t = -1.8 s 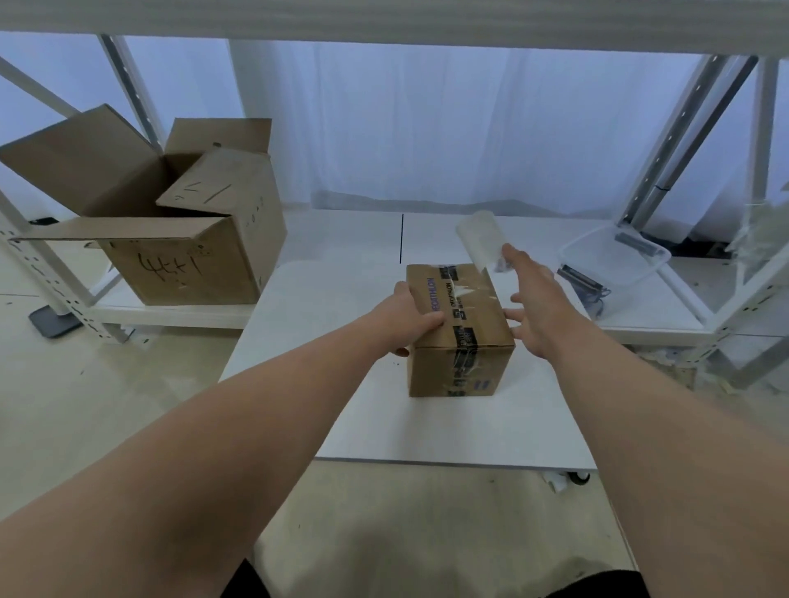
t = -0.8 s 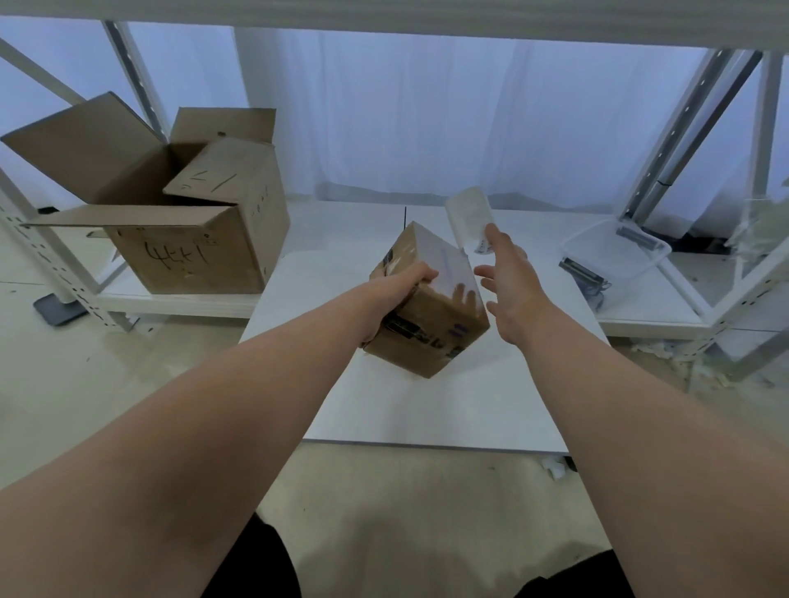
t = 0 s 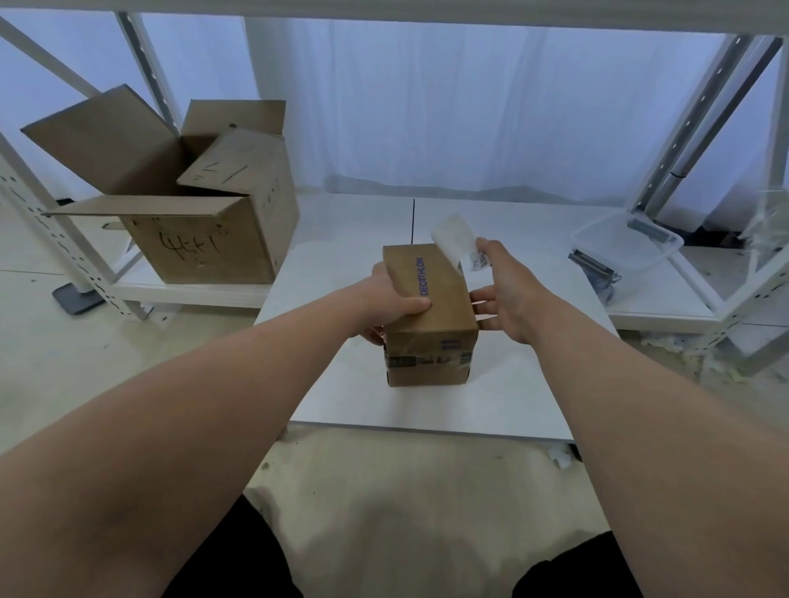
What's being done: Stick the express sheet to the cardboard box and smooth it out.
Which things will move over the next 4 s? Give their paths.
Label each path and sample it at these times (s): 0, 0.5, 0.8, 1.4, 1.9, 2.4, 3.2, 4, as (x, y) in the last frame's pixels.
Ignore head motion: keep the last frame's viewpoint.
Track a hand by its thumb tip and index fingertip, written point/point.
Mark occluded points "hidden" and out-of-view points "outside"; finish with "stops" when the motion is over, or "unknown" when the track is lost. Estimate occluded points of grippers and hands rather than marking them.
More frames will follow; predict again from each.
white express shipping label: (459, 242) (462, 229) (442, 234) (432, 249) (426, 229) (416, 238) (432, 260) (444, 270)
left hand: (433, 297)/(395, 270) (432, 279)/(400, 248) (456, 246)/(419, 183) (419, 233)/(411, 218) (405, 222)/(398, 220) (397, 197)/(378, 225) (408, 271)/(399, 278) (404, 287)/(399, 270)
right hand: (475, 240)/(471, 262) (483, 219)/(497, 218) (465, 222)/(493, 211) (432, 225)/(470, 221) (423, 204)/(445, 214) (425, 262)/(443, 207) (459, 247)/(460, 244) (476, 281)/(477, 254)

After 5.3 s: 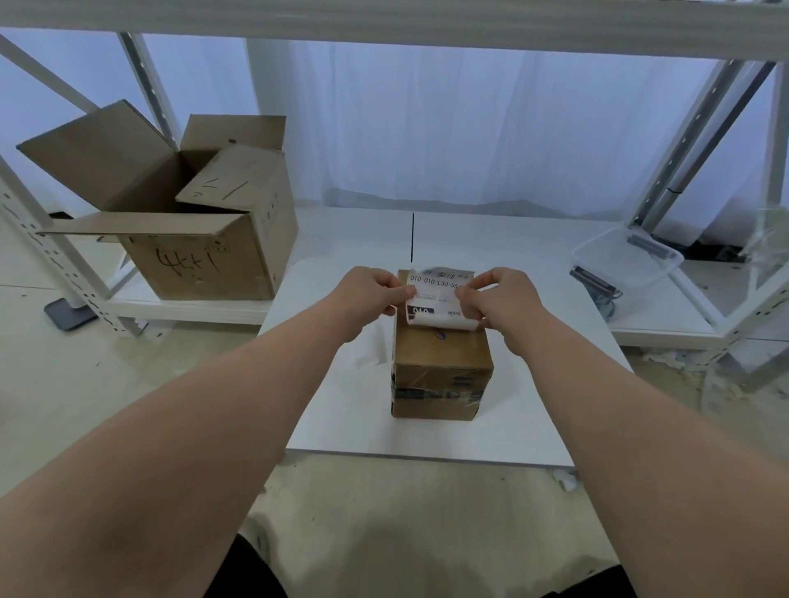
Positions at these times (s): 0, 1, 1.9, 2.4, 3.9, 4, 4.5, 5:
left hand: (415, 287)/(409, 299) (412, 300)/(412, 296) (414, 302)/(417, 301) (416, 305)/(419, 303) (422, 303)/(420, 301) (419, 301)/(422, 299) (368, 291)/(420, 293) (371, 297)/(421, 302)
right hand: (456, 289)/(470, 287) (461, 307)/(454, 293) (461, 311)/(454, 297) (463, 304)/(454, 300) (460, 296)/(451, 296) (461, 294)/(453, 301) (481, 291)/(461, 302) (467, 283)/(461, 317)

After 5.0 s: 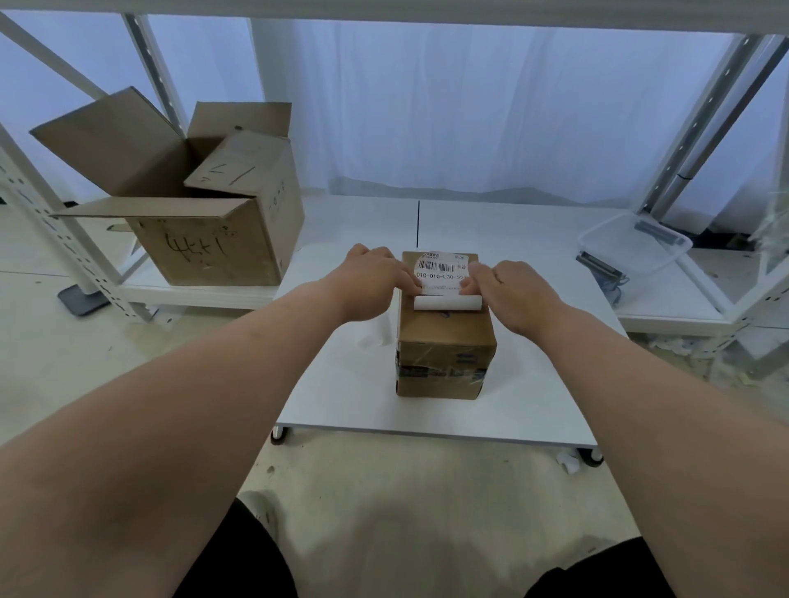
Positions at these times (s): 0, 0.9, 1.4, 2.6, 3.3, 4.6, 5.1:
left hand: (376, 276)/(426, 281) (404, 276)/(423, 285) (415, 272)/(407, 272) (425, 262)/(402, 273) (424, 249)/(408, 259) (433, 286)/(409, 245) (432, 289)/(415, 246)
right hand: (472, 261)/(465, 296) (435, 275)/(427, 290) (437, 265)/(434, 287) (454, 279)/(475, 271) (456, 279)/(465, 243) (430, 288)/(485, 263) (460, 259)/(483, 273)

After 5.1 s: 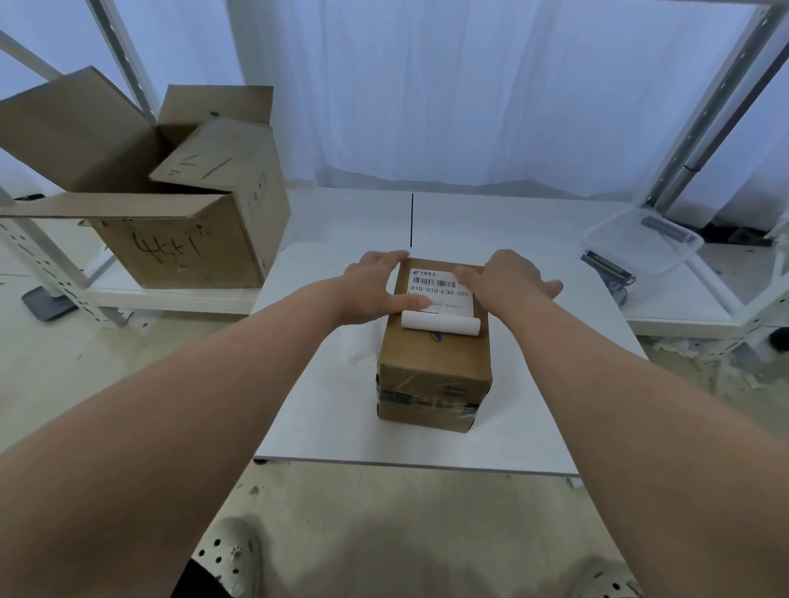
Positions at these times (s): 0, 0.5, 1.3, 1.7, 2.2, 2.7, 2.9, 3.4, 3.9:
left hand: (429, 302)/(409, 251) (414, 280)/(422, 258) (435, 299)/(446, 275) (436, 301)/(439, 271) (424, 301)/(415, 263) (419, 290)/(411, 264) (417, 290)/(411, 263) (421, 293)/(411, 260) (442, 357)/(438, 334)
right hand: (459, 265)/(485, 281) (465, 284)/(449, 268) (456, 283)/(448, 264) (455, 285)/(448, 266) (447, 295)/(453, 266) (439, 294)/(432, 279) (444, 295)/(438, 278) (439, 318)/(455, 271) (455, 301)/(450, 282)

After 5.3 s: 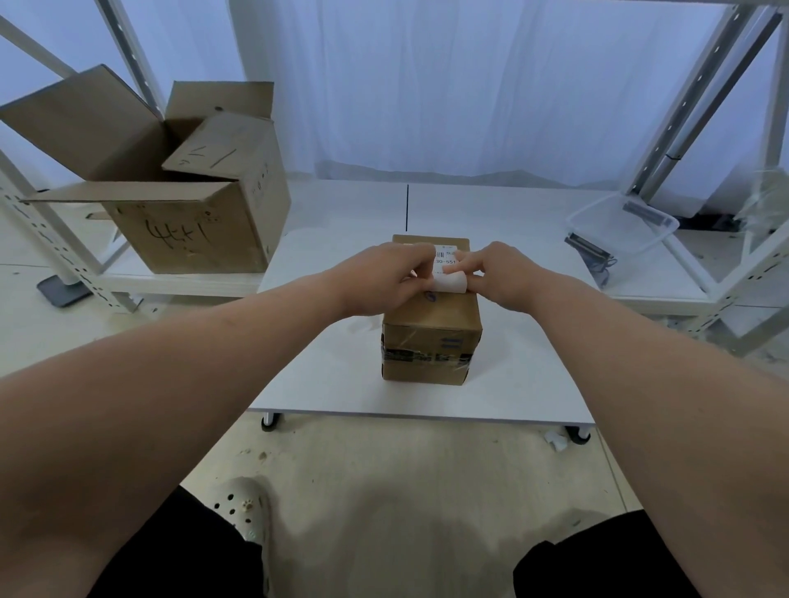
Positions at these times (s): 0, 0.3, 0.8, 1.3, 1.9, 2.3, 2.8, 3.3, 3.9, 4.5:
white express shipping label: (446, 271) (442, 270) (431, 270) (433, 274) (433, 276) (433, 278) (432, 279) (430, 280) (433, 280) (444, 281)
left hand: (434, 275)/(420, 280) (430, 270)/(418, 271) (432, 312)/(427, 284) (429, 308)/(433, 280) (445, 293)/(438, 304) (426, 277)/(427, 274) (423, 303)/(423, 267) (415, 310)/(417, 267) (438, 288)/(416, 252) (466, 289)/(440, 248)
right hand: (455, 273)/(441, 267) (464, 281)/(438, 268) (449, 283)/(461, 286) (464, 278)/(447, 270) (438, 296)/(445, 255) (437, 288)/(445, 255) (440, 276)/(445, 254) (436, 283)/(445, 256) (455, 277)/(444, 257) (479, 280)/(450, 263)

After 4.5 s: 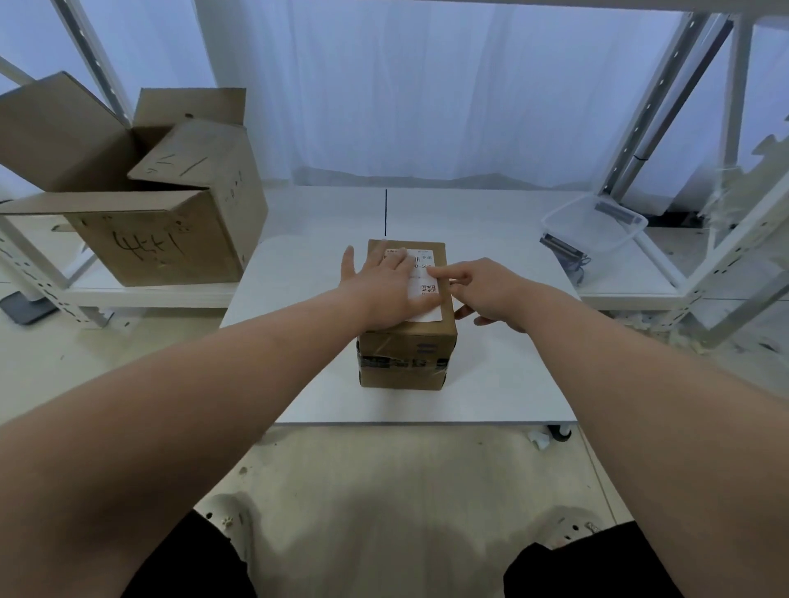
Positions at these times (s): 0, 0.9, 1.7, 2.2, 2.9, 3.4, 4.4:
left hand: (441, 293)/(414, 253) (393, 320)/(393, 268) (394, 265)/(388, 241) (381, 287)/(375, 248) (401, 267)/(384, 239) (390, 244)/(354, 253) (405, 313)/(394, 302)
right hand: (453, 283)/(425, 267) (422, 321)/(429, 261) (412, 277)/(407, 265) (409, 269)/(410, 246) (415, 262)/(422, 242) (427, 262)/(446, 243) (413, 316)/(417, 305)

